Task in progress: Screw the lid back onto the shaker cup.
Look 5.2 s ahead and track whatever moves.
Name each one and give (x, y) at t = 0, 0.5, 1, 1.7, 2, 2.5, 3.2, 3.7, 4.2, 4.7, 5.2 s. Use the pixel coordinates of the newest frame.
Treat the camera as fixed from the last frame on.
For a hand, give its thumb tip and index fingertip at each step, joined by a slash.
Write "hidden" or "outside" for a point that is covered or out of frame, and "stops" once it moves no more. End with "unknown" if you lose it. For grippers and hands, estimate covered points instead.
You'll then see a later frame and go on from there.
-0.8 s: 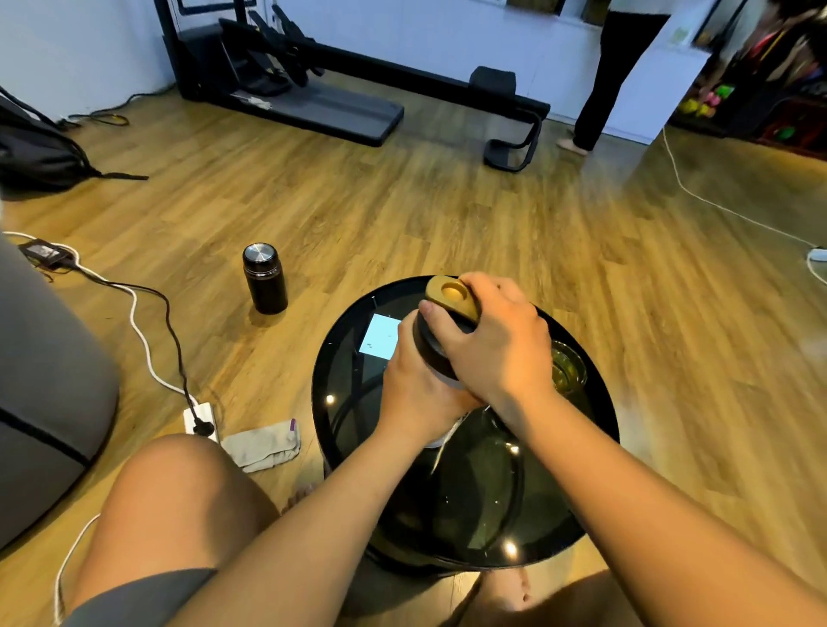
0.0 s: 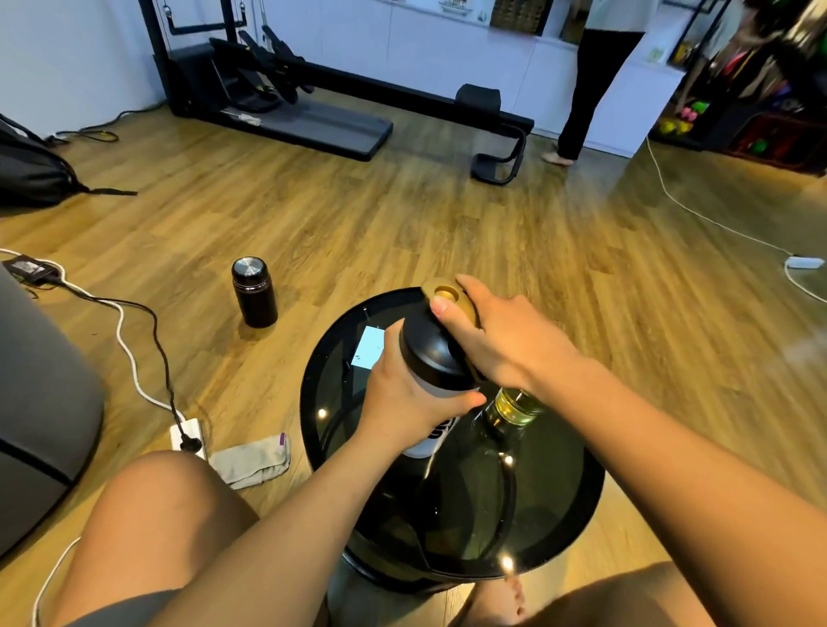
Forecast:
left hand: (483, 401)/(424, 321) (479, 401)/(419, 324) (482, 399)/(419, 323) (483, 401)/(426, 330) (481, 402)/(426, 329) (486, 402)/(428, 323) (472, 398)/(425, 330) (456, 409)/(429, 312) (471, 398)/(421, 323) (458, 397)/(440, 324) (476, 382)/(436, 323)
right hand: (433, 298)/(452, 283) (445, 287)/(469, 253) (442, 280)/(476, 311) (398, 308)/(430, 306) (400, 322)/(406, 297) (420, 295)/(419, 287) (414, 317)/(416, 299) (407, 356)/(393, 308) (402, 347)/(397, 313) (407, 337)/(400, 309) (409, 330)/(408, 303)

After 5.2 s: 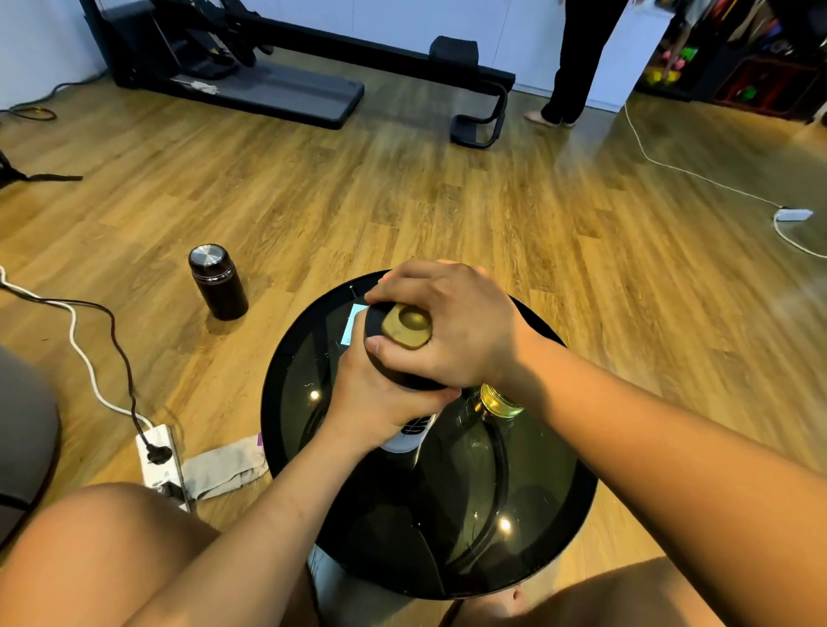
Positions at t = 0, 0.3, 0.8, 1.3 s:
right hand: (365, 337)/(365, 300) (365, 330)/(369, 294) (368, 322)/(376, 291) (364, 328)/(381, 291)

